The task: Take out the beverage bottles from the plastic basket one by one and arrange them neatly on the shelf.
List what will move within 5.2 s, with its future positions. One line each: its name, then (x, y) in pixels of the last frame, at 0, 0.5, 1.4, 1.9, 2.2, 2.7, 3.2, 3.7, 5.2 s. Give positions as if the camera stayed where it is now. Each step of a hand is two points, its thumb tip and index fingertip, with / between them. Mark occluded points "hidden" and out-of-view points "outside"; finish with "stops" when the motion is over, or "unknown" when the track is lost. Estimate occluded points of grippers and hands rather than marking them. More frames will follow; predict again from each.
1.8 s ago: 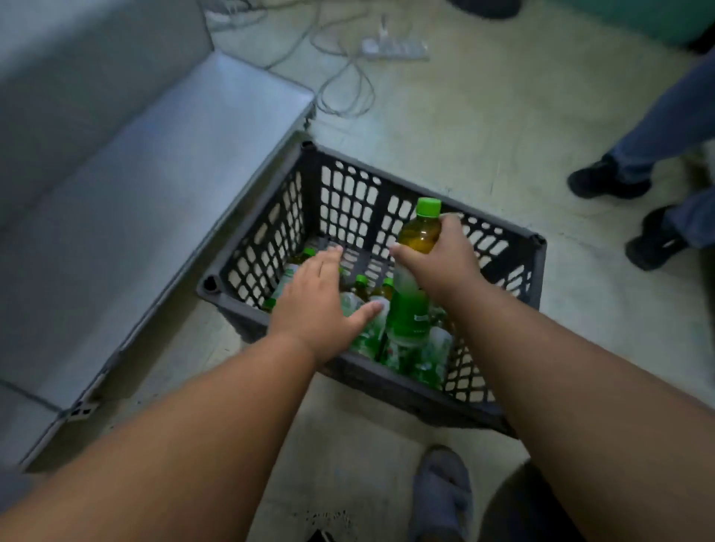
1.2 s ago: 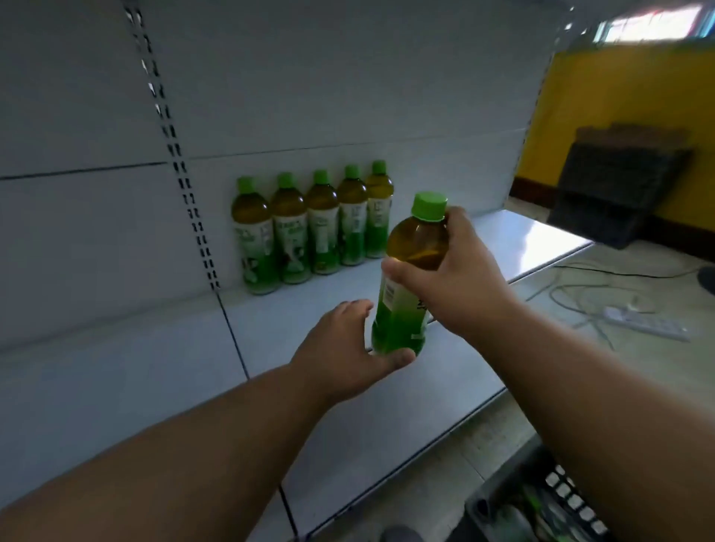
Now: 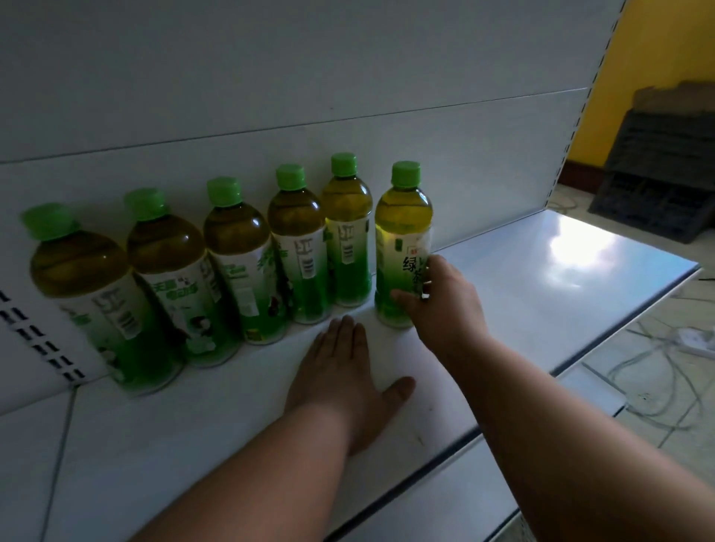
green tea bottle with green cap: (402, 246) (391, 220) stops
green tea bottle with green cap: hidden hidden outside outside outside outside hidden hidden (112, 338)
right hand: (394, 294)/(411, 271) (389, 260)/(408, 240) unknown

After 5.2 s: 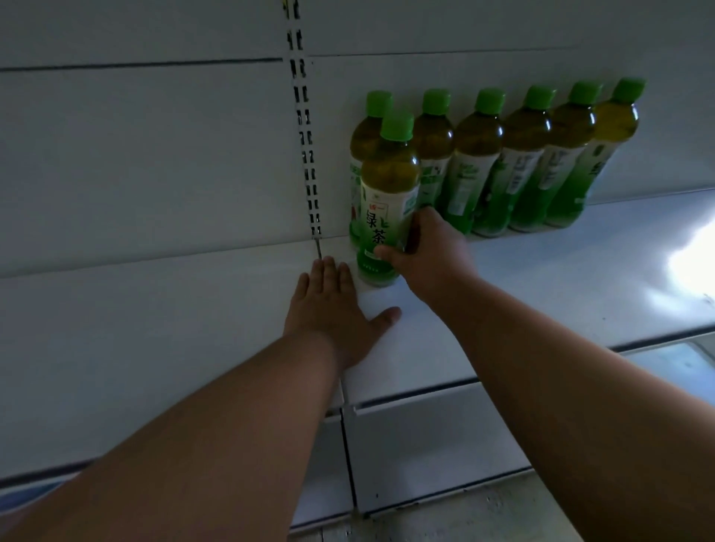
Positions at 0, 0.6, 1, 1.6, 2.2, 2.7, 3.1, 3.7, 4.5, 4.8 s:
green tea bottle with green cap: outside outside outside outside outside outside outside (487, 247) (438, 199) (437, 202)
left hand: (394, 306)/(342, 258) outside/(599, 424) outside outside outside outside outside/(564, 369) (457, 332)/(391, 283) (452, 335)/(388, 286) (459, 337)/(404, 285)
right hand: (371, 254)/(401, 225) outside outside outside outside outside (681, 405)/outside (459, 263)/(489, 214) (428, 248)/(450, 219) (479, 310)/(497, 252)

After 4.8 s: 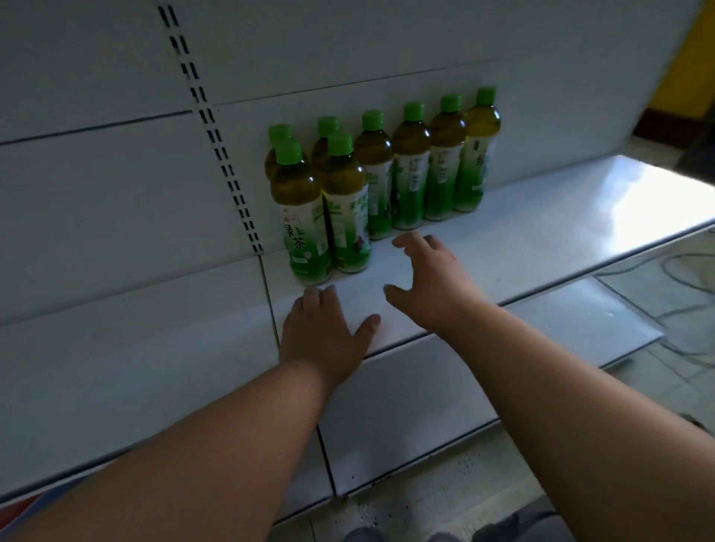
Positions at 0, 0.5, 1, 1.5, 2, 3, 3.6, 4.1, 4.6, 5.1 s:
green tea bottle with green cap: outside outside outside outside outside (443, 237) (410, 212) (390, 195) stops
left hand: (375, 314)/(330, 281) outside outside outside outside (429, 310)/(385, 272) (421, 300)/(375, 264) (420, 302)/(374, 265) (464, 337)/(439, 272) outside
right hand: (384, 288)/(394, 240) outside outside outside outside (421, 244)/(454, 195) (401, 249)/(418, 221) (387, 229)/(399, 204) (488, 349)/(506, 264) outside

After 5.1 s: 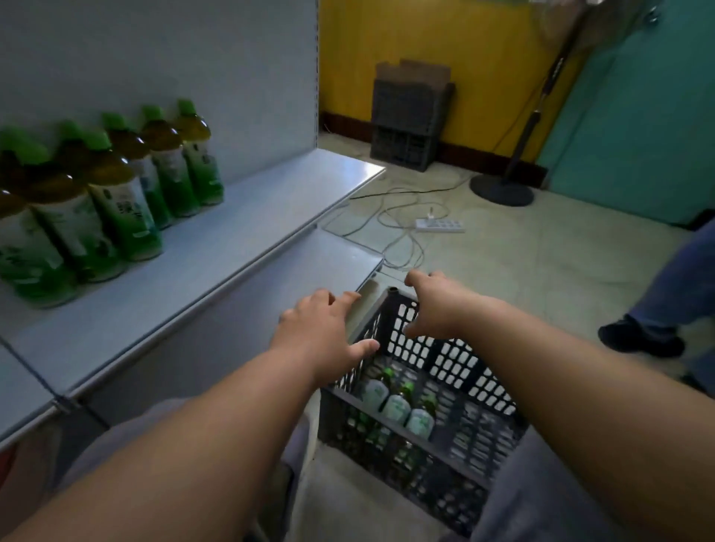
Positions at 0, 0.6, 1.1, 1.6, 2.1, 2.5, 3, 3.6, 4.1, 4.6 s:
green tea bottle with green cap: (421, 418) (421, 418) (418, 427) (414, 313) (243, 212) (199, 196) (176, 193) (160, 186) stops
left hand: (381, 339)/(357, 289) (420, 385)/(394, 350) (417, 385)/(390, 349) (403, 355)/(371, 320) (255, 264)/(212, 236) (222, 262)/(175, 247) (212, 267)/(174, 249) (214, 268)/(175, 250) (333, 285)/(317, 244) (438, 376)/(423, 347)
right hand: (405, 331)/(407, 285) (417, 401)/(440, 389) (409, 410)/(436, 413) (406, 318)/(419, 285) (230, 223)/(242, 172) (186, 205)/(195, 165) (182, 223)/(192, 205) (182, 223)/(191, 186) (356, 281)/(350, 230) (448, 378)/(457, 347)

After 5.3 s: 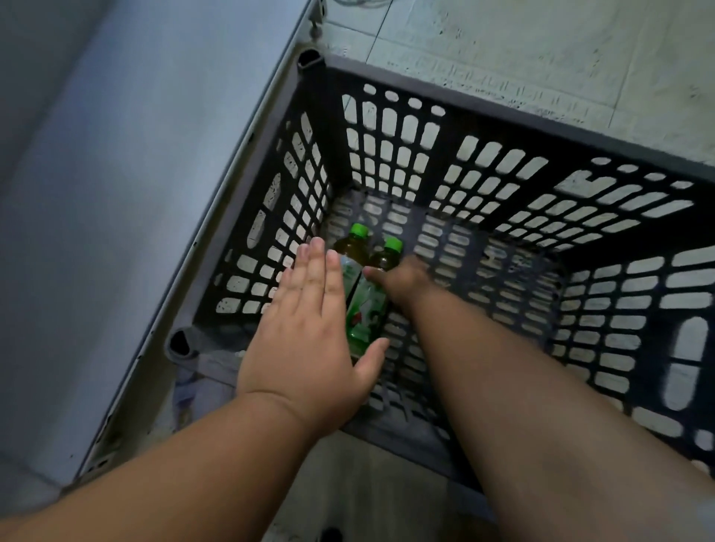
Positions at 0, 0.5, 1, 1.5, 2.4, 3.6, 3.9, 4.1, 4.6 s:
green tea bottle with green cap: (371, 297) (414, 266) hidden hidden outside outside stops
left hand: (389, 328)/(323, 237) (399, 352)/(322, 232) unknown
right hand: (366, 268)/(397, 262) (377, 245)/(437, 173) unknown

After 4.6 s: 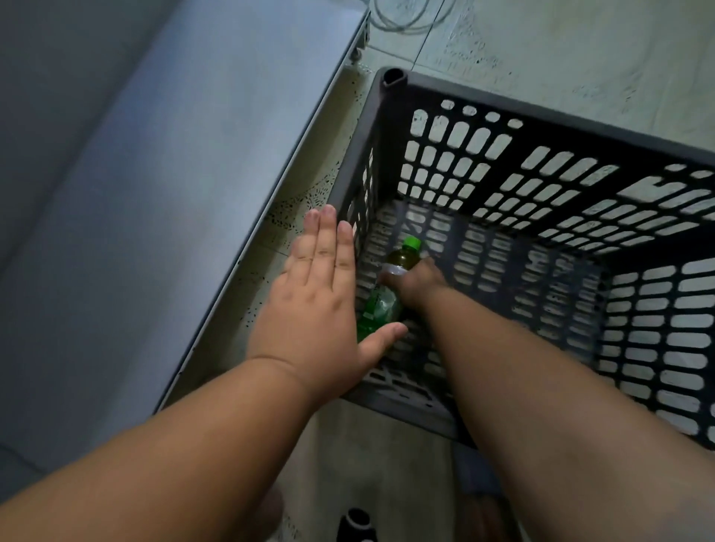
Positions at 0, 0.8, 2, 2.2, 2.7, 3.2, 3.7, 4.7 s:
green tea bottle with green cap: (389, 289) (246, 296) hidden hidden hidden hidden hidden hidden
left hand: (406, 313)/(332, 211) (319, 418)/(220, 216) outside outside outside unknown
right hand: (379, 272)/(421, 263) (138, 361)/(237, 45) outside outside outside unknown

